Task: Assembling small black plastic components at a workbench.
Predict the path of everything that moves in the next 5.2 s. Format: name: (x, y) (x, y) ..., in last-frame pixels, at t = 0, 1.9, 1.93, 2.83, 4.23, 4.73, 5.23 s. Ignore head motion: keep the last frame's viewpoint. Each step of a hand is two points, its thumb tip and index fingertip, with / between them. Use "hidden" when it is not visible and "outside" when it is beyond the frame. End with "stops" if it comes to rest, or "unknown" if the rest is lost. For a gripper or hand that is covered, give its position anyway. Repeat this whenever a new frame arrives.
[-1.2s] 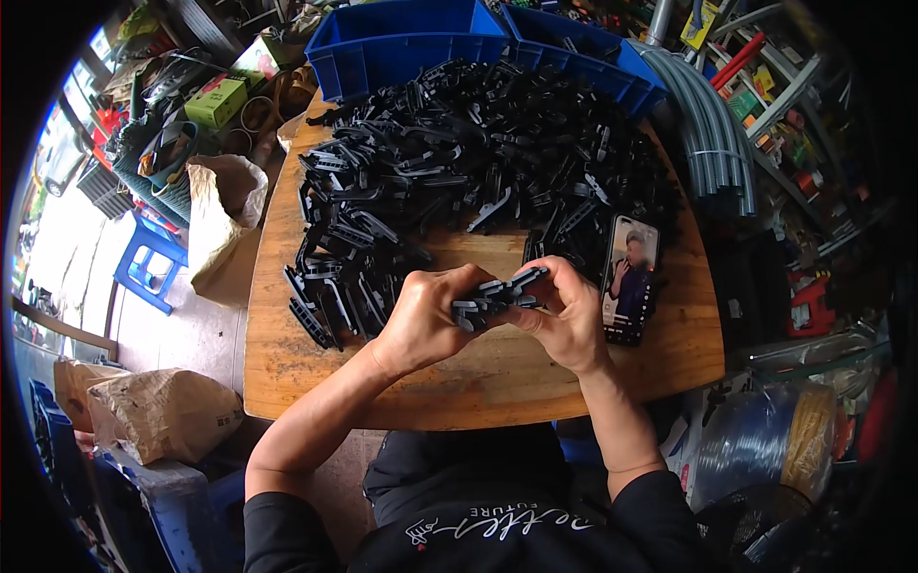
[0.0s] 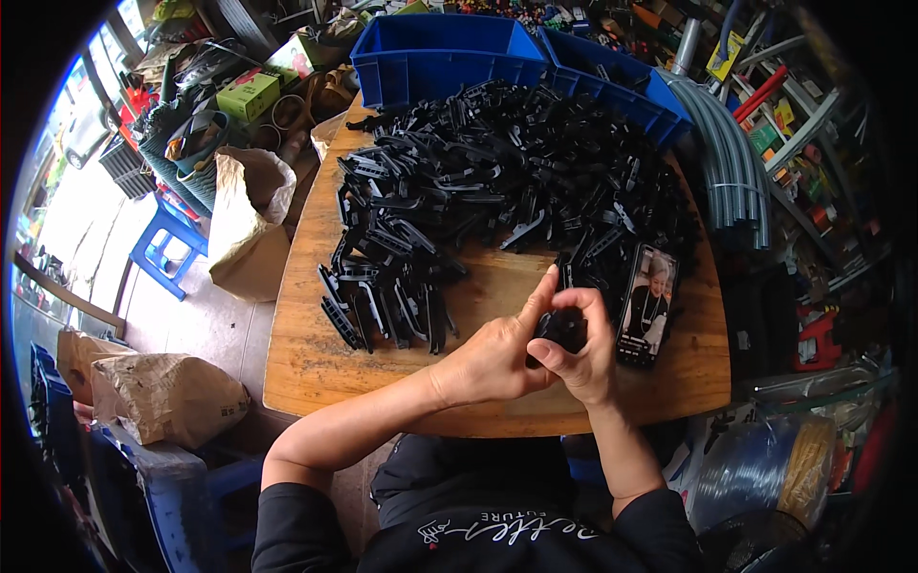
bunch of black plastic clips: hidden (511, 256) (511, 262) (544, 308) (474, 259) (494, 259) (505, 274)
left hand: (553, 367)/(544, 264) (499, 281)/(513, 269) (500, 293)/(515, 281) (544, 339)/(519, 314) (489, 283)/(483, 268) (498, 293)/(499, 281) (515, 304)/(510, 296)
right hand: (533, 352)/(555, 306) (546, 283)/(549, 258) (550, 281)/(553, 258) (547, 327)/(550, 294) (567, 300)/(565, 283) (554, 287)/(562, 274) (554, 306)/(552, 280)

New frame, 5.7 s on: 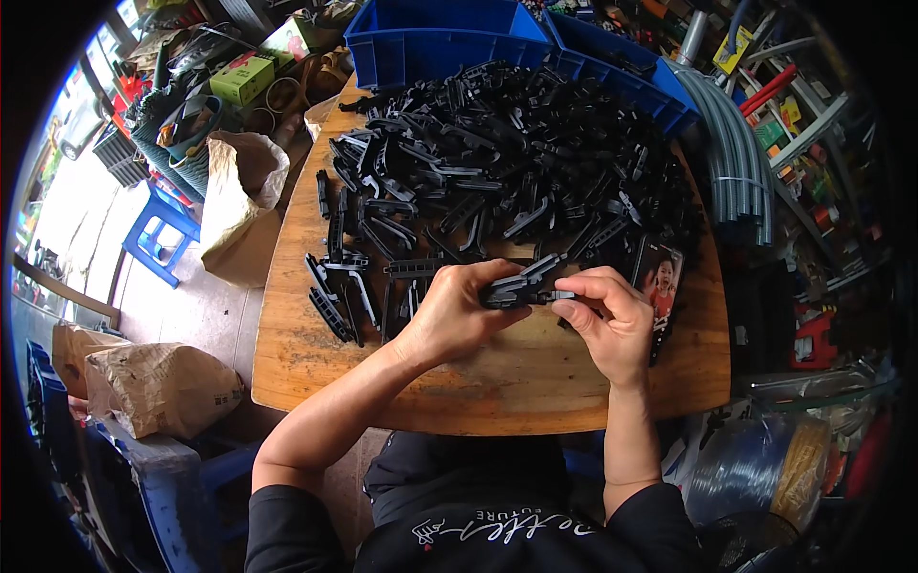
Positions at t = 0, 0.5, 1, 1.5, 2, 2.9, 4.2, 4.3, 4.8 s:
bunch of black plastic clips: (519, 285) (527, 292) (528, 300) (524, 326) (492, 286) (527, 304) (531, 323) (533, 322) (541, 319)
left hand: (525, 311)/(523, 283) (530, 325)/(524, 288) (535, 324)/(521, 299) (528, 344)/(531, 310) (497, 301)/(507, 263) (530, 335)/(529, 307) (539, 356)/(535, 318) (541, 350)/(536, 310) (544, 352)/(551, 283)
right hand: (555, 306)/(561, 285) (559, 311)/(564, 288) (531, 325)/(552, 257) (525, 339)/(545, 299) (531, 280)/(532, 266) (550, 328)/(562, 295) (543, 357)/(562, 302) (544, 356)/(566, 307) (537, 350)/(566, 293)

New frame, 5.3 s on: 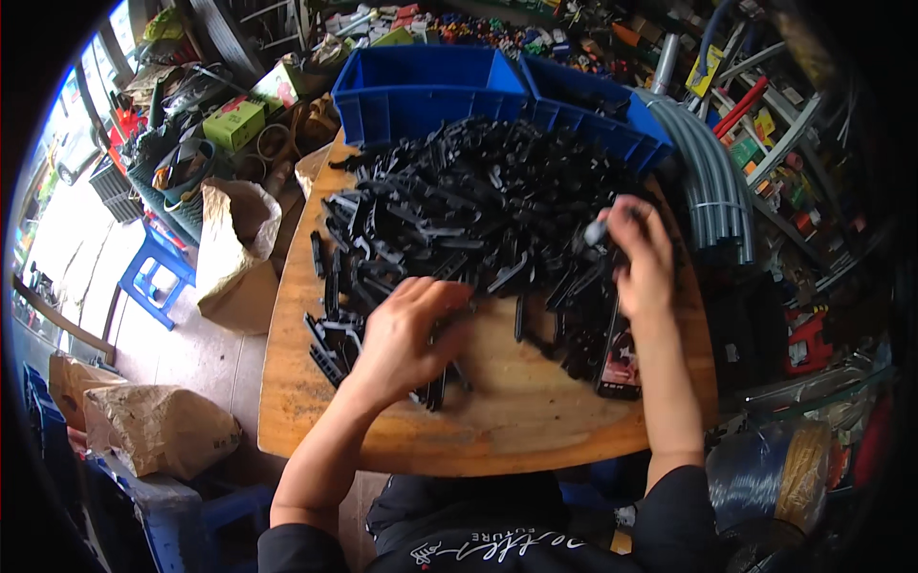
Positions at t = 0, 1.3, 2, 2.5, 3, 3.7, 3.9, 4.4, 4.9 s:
left hand: (465, 339)/(468, 294) (472, 315)/(492, 298) (464, 321)/(487, 292) (464, 320)/(485, 299) (463, 320)/(485, 303) (460, 319)/(484, 302) (460, 320)/(483, 302) (461, 318)/(484, 300) (453, 317)/(472, 301)
right hand: (618, 213)/(618, 204) (676, 362)/(667, 357) (679, 363)/(665, 358) (666, 355)/(653, 353) (670, 352)/(658, 348) (663, 340)/(651, 345) (669, 340)/(654, 345) (661, 336)/(655, 321) (606, 344)/(607, 339)

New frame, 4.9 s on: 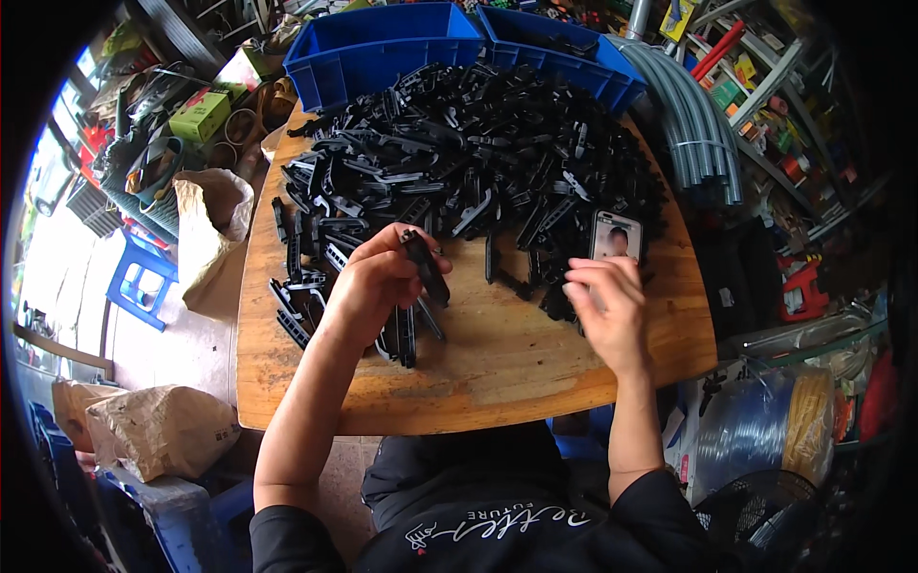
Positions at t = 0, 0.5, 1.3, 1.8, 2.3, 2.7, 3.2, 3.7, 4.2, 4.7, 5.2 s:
right hand: (577, 281)/(578, 276) outside outside outside outside outside outside (641, 330)/(556, 385) (611, 298)/(552, 356) (600, 300)/(545, 352) (744, 531)/(645, 542)

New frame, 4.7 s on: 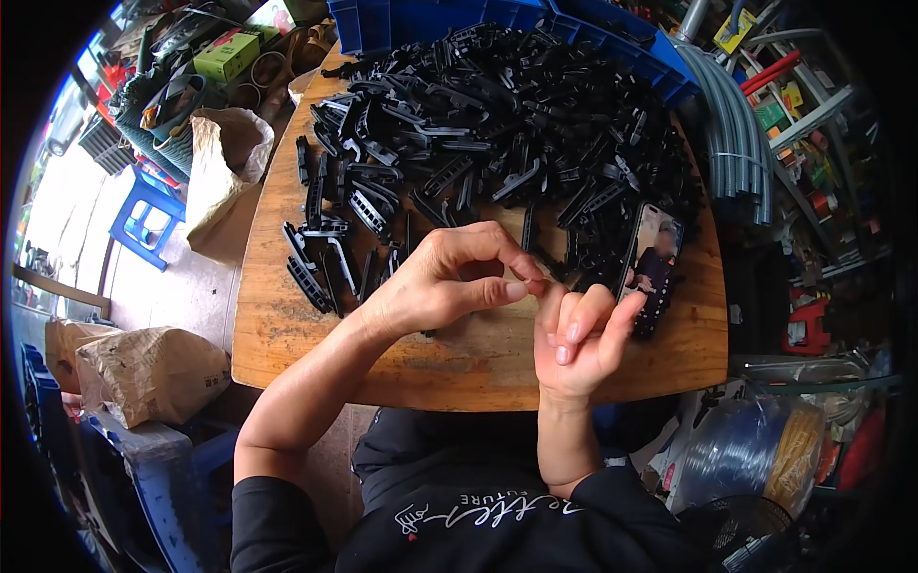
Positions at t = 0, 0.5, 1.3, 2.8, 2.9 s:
left hand: (523, 288)/(534, 282) (457, 198)/(484, 226) (208, 298)/(223, 285) (397, 183)/(404, 161) (395, 185)/(402, 162)
right hand: (646, 299)/(582, 343) (761, 557)/(669, 560) outside (612, 569)/outside (611, 565)/outside

